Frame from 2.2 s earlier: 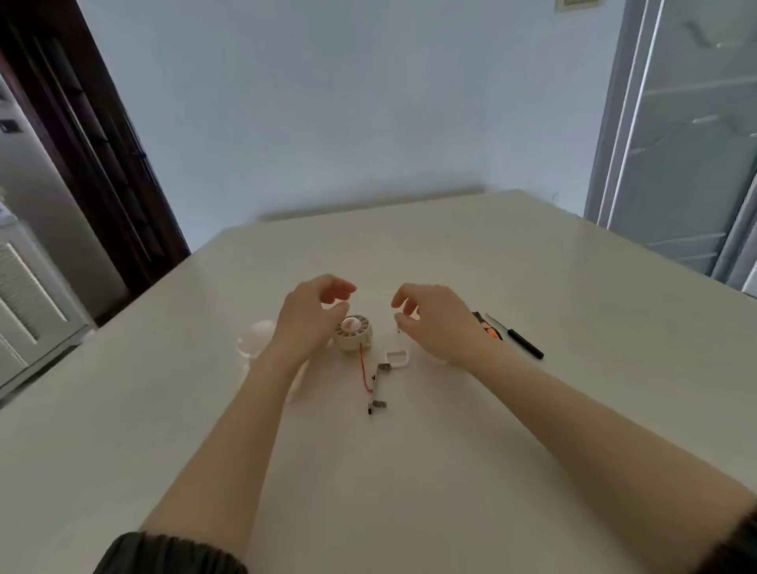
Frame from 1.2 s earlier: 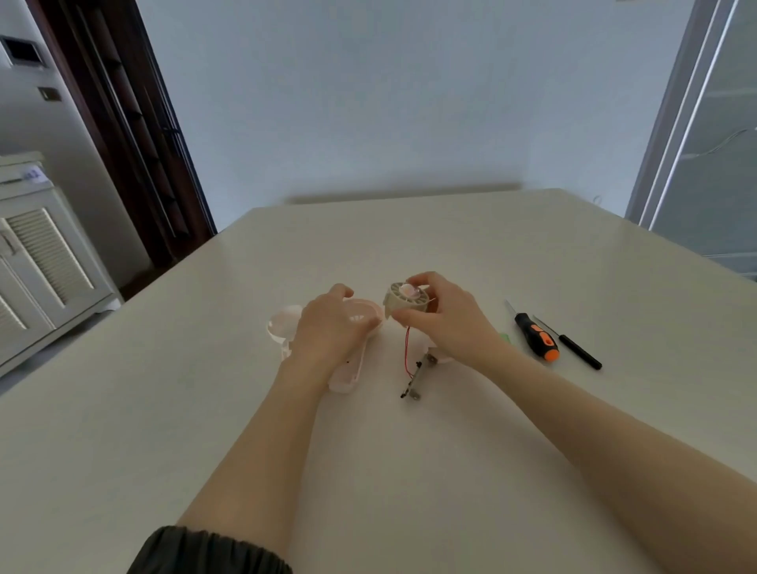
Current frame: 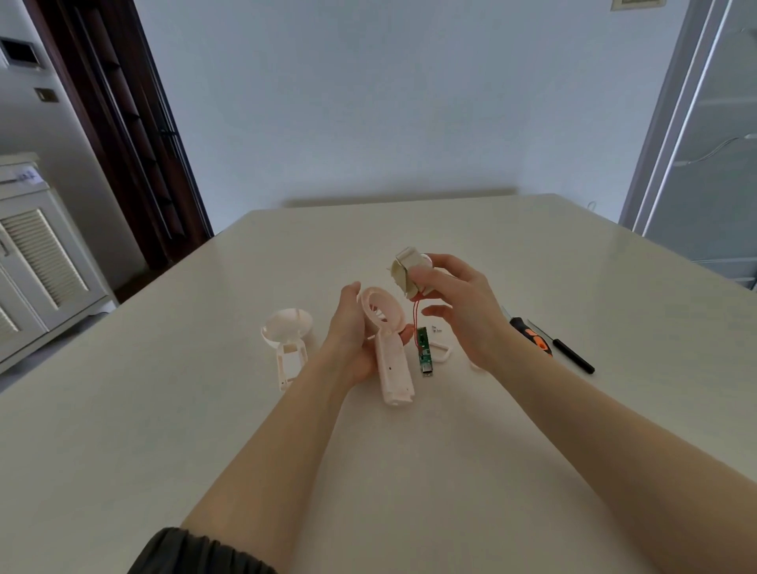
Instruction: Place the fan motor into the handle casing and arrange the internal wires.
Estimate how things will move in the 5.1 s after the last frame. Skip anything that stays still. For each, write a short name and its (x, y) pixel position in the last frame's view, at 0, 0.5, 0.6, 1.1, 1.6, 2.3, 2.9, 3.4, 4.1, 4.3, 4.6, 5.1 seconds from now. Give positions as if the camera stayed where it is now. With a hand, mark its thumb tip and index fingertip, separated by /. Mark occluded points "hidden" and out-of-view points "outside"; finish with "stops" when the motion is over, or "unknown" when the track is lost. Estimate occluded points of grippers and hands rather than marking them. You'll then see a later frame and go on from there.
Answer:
round fan motor with wired circuit board: (412, 273) (402, 273) (402, 279) (405, 290) (404, 299) (374, 283) (371, 283) (365, 287) (368, 287) (371, 287) (379, 282) (383, 282)
pink fan handle casing: (392, 350) (407, 347) (406, 348) (405, 349) (408, 352) (395, 329) (391, 330) (391, 327) (387, 326) (391, 328) (403, 327) (404, 328)
left hand: (364, 281)/(397, 300) (383, 290)/(418, 292) (379, 289)/(418, 288) (367, 278)/(420, 286) (409, 285)/(425, 295) (385, 273)/(383, 275) (380, 276)/(383, 277) (372, 277)/(386, 283) (396, 312)/(376, 278) (400, 320)/(380, 278) (408, 322)/(393, 272) (406, 331)/(370, 273)
right hand: (409, 271)/(407, 263) (401, 280)/(403, 261) (398, 288)/(402, 264) (392, 303)/(402, 265) (390, 309)/(391, 270) (405, 336)/(412, 342) (406, 331)/(408, 337) (412, 311)/(417, 318) (397, 319)/(408, 328) (390, 321)/(400, 330) (415, 307)/(407, 305) (415, 319)/(412, 310)

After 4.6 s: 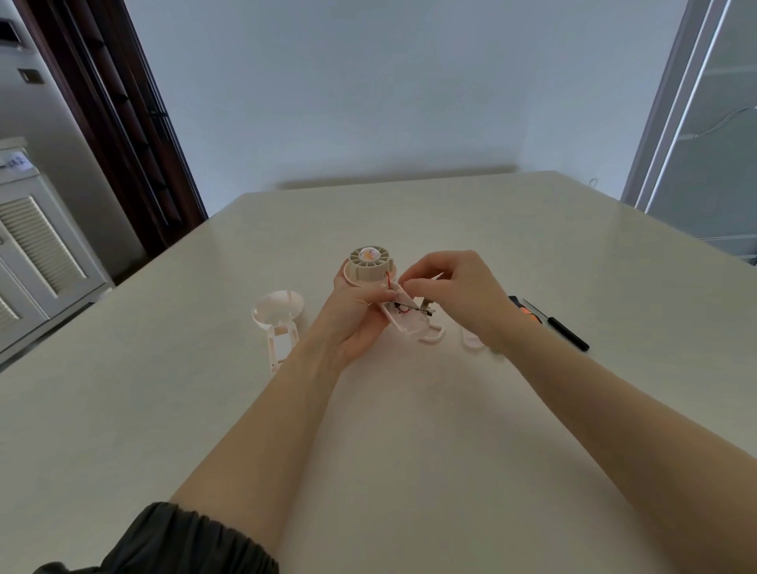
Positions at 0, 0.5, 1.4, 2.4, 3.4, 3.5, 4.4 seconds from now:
round fan motor with wired circuit board: (369, 262) (373, 261) (391, 262) (391, 256) (402, 252) (403, 252) (389, 241)
left hand: (399, 302)/(385, 251) (398, 311)/(362, 253) (409, 316)/(414, 263) (412, 315)/(409, 260) (418, 309)/(425, 267) (418, 312)/(424, 268) (403, 304)/(407, 260)
right hand: (406, 286)/(398, 285) (406, 299)/(402, 290) (404, 294)/(400, 291) (409, 292)/(404, 285) (418, 283)/(410, 276) (416, 285)/(409, 280) (396, 322)/(398, 323)

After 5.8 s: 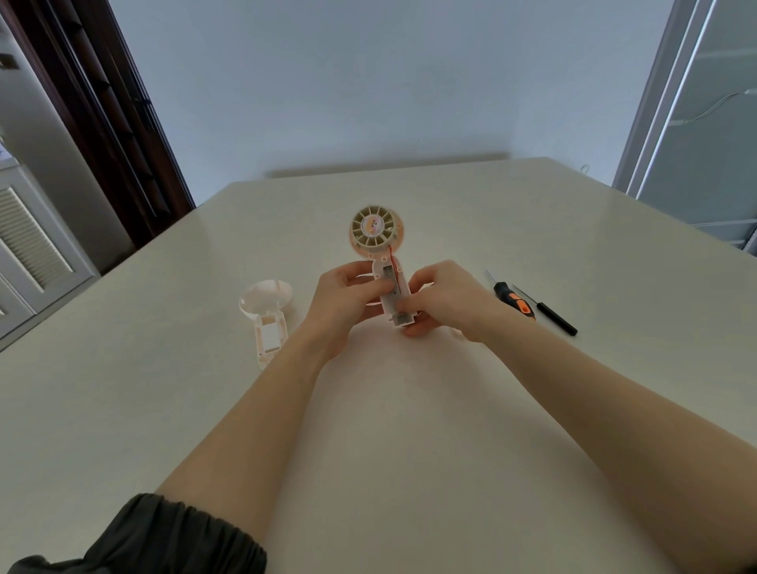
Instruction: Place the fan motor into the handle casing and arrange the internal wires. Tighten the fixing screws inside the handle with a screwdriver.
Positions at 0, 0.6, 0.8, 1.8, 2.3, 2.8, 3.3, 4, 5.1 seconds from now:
round fan motor with wired circuit board: (375, 227) (383, 224) (385, 222) (391, 258) (388, 225) (384, 233) (388, 237) (330, 230) (383, 240)
pink fan handle casing: (390, 284) (394, 283) (395, 283) (397, 298) (396, 285) (394, 290) (396, 293) (357, 266) (382, 290)
black and orange screwdriver: (511, 297) (511, 297) (511, 297) (511, 297) (511, 297) (511, 297) (511, 297) hidden (526, 311)
left hand: (390, 282)/(391, 269) (399, 282)/(391, 264) (399, 282)/(393, 264) (400, 296)/(401, 294) (401, 287)/(396, 268) (400, 287)/(396, 276) (400, 294)/(397, 281) (365, 270)/(367, 262) (378, 291)/(389, 279)
right hand: (402, 308)/(403, 306) (395, 310)/(401, 303) (396, 309)/(400, 301) (394, 300)/(395, 306) (391, 313)/(394, 305) (395, 319)/(396, 311) (392, 322)/(392, 317) (430, 267)/(426, 275) (503, 278)/(500, 277)

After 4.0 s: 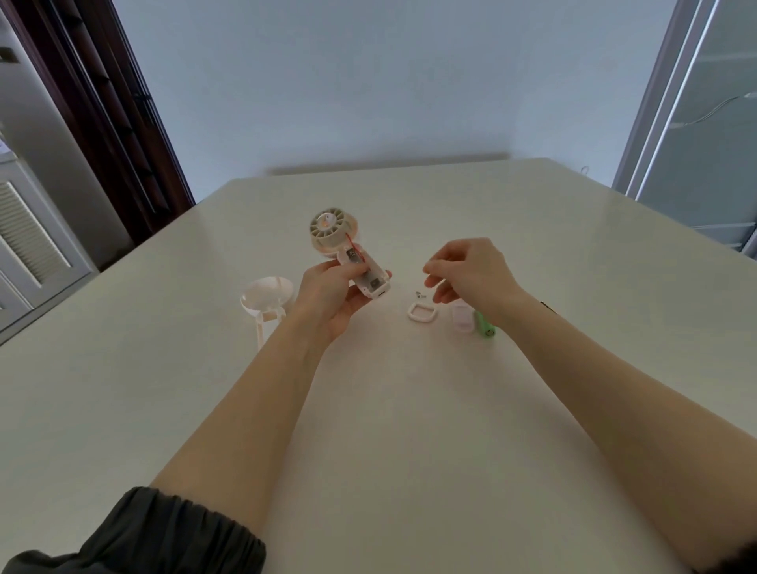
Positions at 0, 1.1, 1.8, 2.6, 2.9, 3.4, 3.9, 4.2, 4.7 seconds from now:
round fan motor with wired circuit board: (331, 227) (384, 239) (396, 247) (375, 250) (375, 250) (375, 250) (375, 250) (375, 250) hidden
pink fan handle casing: (358, 264) (383, 288) stops
black and orange screwdriver: hidden (523, 312) (469, 258) (458, 254) (474, 241) (485, 236) (485, 238) (485, 237) (480, 232)
left hand: (367, 268)/(368, 260) (379, 289)/(390, 277) (387, 278)/(390, 283) (386, 284)/(363, 272) (387, 285)/(386, 279) (410, 271)/(419, 273) (420, 279)/(420, 279) (417, 276)/(416, 278) (384, 250)/(391, 242)
right hand: (431, 266)/(427, 273) (503, 277)/(501, 276) (467, 255)/(464, 248) (462, 268)/(460, 250) (466, 252)/(477, 243) (473, 225)/(479, 233) (472, 227)/(477, 234) (471, 226)/(478, 233) (467, 224)/(473, 230)

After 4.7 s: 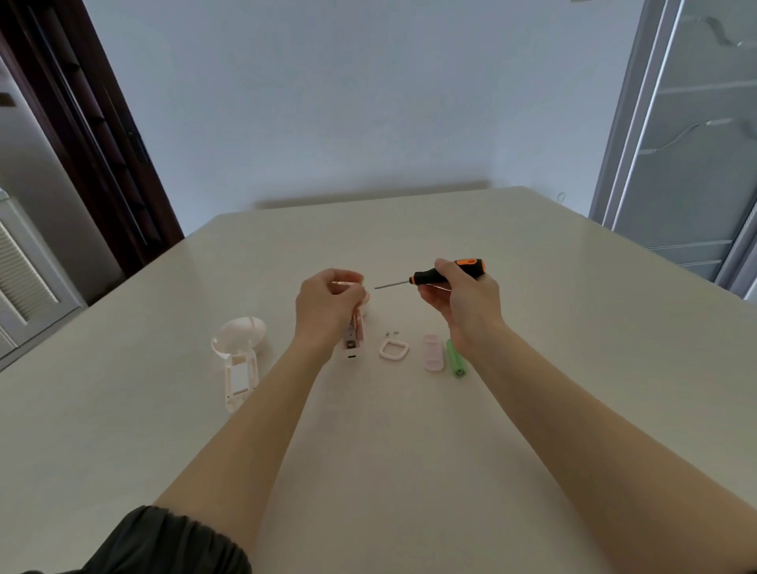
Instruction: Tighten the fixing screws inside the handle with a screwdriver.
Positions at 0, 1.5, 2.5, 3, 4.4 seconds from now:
black and orange screwdriver: (440, 275) (429, 278) (421, 272) (422, 273) (402, 274)
left hand: (355, 289)/(362, 281) (356, 290)/(354, 286) (352, 292)/(352, 284) (349, 290)/(353, 285) (357, 342)/(354, 334)
right hand: (434, 263)/(440, 268) (425, 264)/(428, 272) (412, 263)/(423, 266) (414, 262)/(424, 266) (388, 256)/(403, 270)

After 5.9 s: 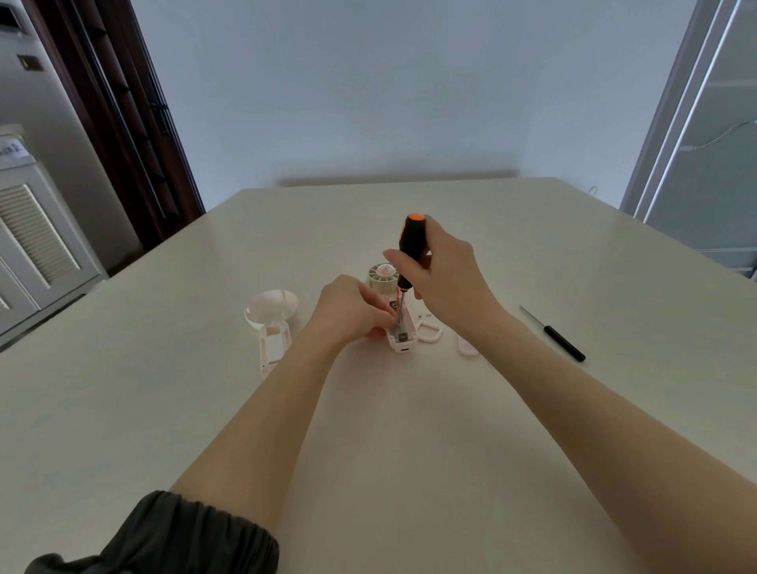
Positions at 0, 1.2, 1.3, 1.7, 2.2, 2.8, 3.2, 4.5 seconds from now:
black and orange screwdriver: (410, 254) (403, 247) (401, 247) (391, 244) (400, 246) stops
left hand: (390, 325)/(394, 319) (405, 303)/(406, 293) (403, 303)/(404, 294) (409, 291)/(405, 273) (408, 286)/(402, 274) (416, 282)/(393, 257) (402, 284)/(383, 268) (401, 285)/(393, 266)
right hand: (386, 246)/(401, 239) (403, 242)/(386, 217) (396, 243)/(384, 220) (369, 241)/(381, 219) (391, 237)/(374, 210) (374, 238)/(380, 222) (394, 227)/(377, 205) (393, 236)/(372, 215)

